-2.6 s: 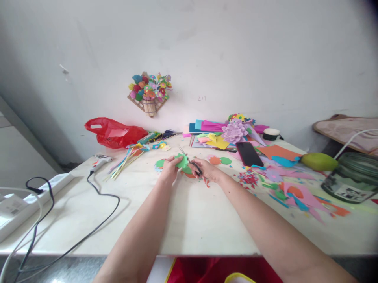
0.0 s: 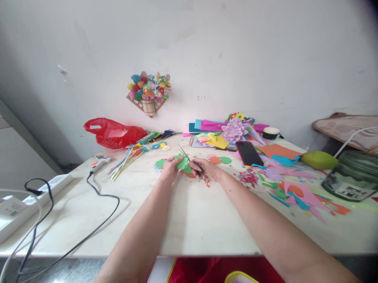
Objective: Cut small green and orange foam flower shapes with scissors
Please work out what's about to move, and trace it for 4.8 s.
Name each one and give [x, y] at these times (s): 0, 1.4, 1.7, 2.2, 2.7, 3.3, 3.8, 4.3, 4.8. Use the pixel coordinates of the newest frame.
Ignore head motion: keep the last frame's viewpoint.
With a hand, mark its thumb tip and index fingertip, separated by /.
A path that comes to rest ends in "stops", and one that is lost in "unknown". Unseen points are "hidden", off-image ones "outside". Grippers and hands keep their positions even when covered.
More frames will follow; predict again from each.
black-handled scissors: [190, 160] [191, 161] [193, 158] [197, 155] [202, 152] [200, 153] [202, 153] [202, 152] [199, 154]
green foam flower: [181, 162] [181, 161] [181, 161] [187, 164] [190, 159] [188, 159] [191, 162] stops
left hand: [185, 157]/[182, 158] [184, 157]/[181, 158] [185, 157]/[183, 158] [192, 162]/[190, 163] [190, 162]/[186, 163] [186, 159]/[182, 160] [189, 162]/[185, 162] stops
right hand: [189, 165]/[192, 169] [188, 164]/[193, 169] [189, 163]/[192, 164] [192, 162]/[194, 156] [194, 157]/[198, 152] [194, 159]/[197, 155] [196, 159]/[198, 153] [195, 157]/[198, 153] [194, 161]/[195, 154]

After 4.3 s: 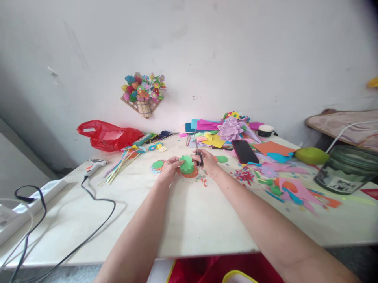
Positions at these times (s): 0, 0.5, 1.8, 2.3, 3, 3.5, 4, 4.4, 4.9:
black-handled scissors: [198, 152] [195, 154] [188, 160] [188, 161] [188, 161] [188, 162] [187, 162] [190, 159] [196, 154]
green foam flower: [186, 163] [186, 165] [179, 162] [178, 162] [178, 162] [177, 161] [176, 160] [177, 159] [184, 164]
left hand: [185, 161]/[181, 163] [186, 162]/[183, 163] [182, 157]/[179, 158] [181, 158]/[178, 157] [180, 158]/[178, 158] [180, 158]/[178, 157] [180, 158]/[178, 157] [183, 159]/[180, 158] [190, 164]/[188, 156]
right hand: [191, 157]/[194, 153] [190, 161]/[191, 154] [185, 164]/[187, 167] [185, 165]/[189, 169] [184, 166]/[189, 169] [185, 167]/[189, 169] [186, 166]/[190, 170] [186, 165]/[188, 165] [189, 160]/[192, 154]

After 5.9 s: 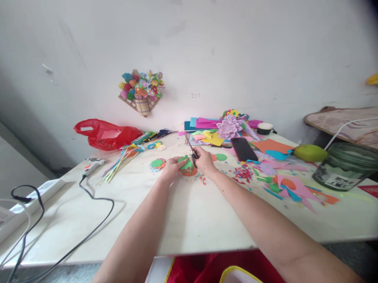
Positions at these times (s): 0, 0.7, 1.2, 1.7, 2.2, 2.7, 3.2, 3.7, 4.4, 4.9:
black-handled scissors: [192, 149] [191, 154] [188, 158] [193, 153] [195, 152] [195, 153] [199, 149] [195, 152] [196, 151] [193, 153]
left hand: [189, 160]/[187, 163] [184, 157]/[182, 159] [181, 155]/[179, 157] [185, 159]/[182, 161] [178, 152]/[179, 159] [183, 159]/[180, 159] [187, 163]/[183, 164] [187, 161]/[187, 161] [189, 163]/[187, 163] [185, 157]/[183, 159]
right hand: [192, 157]/[190, 151] [187, 159]/[188, 160] [186, 161]/[188, 166] [188, 162]/[189, 155] [189, 160]/[191, 153] [188, 159]/[191, 153] [192, 154]/[195, 149] [189, 159]/[191, 152] [190, 158]/[192, 152] [187, 161]/[190, 157]

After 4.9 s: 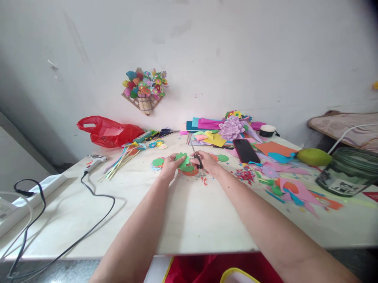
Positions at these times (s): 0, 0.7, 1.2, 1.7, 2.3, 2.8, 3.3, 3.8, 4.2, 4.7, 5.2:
black-handled scissors: [195, 153] [190, 158] [188, 159] [188, 159] [188, 159] [191, 159] stops
right hand: [189, 160]/[192, 156] [187, 161]/[189, 166] [185, 163]/[189, 167] [184, 164]/[188, 166] [184, 166]/[188, 166] [187, 162]/[191, 166] [191, 168]/[194, 169] stops

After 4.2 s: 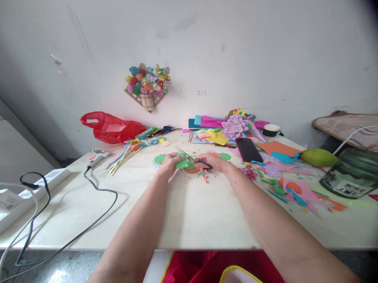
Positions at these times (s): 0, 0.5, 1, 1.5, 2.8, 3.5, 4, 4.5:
black-handled scissors: [194, 159] [194, 159] [194, 159] [194, 159] [194, 160] [194, 160] [195, 160] [203, 154]
left hand: [186, 158]/[185, 159] [186, 157]/[185, 158] [186, 158]/[185, 158] [186, 158]/[185, 158] [186, 157]/[185, 159] [186, 157]/[184, 158] [185, 156]/[184, 157] [179, 153]/[185, 152]
right hand: [193, 167]/[196, 167] [193, 167]/[196, 167] [193, 167]/[195, 167] [194, 167]/[195, 167] [194, 166]/[195, 168] [195, 166]/[195, 168] [195, 166]/[195, 167] [198, 154]/[201, 157]

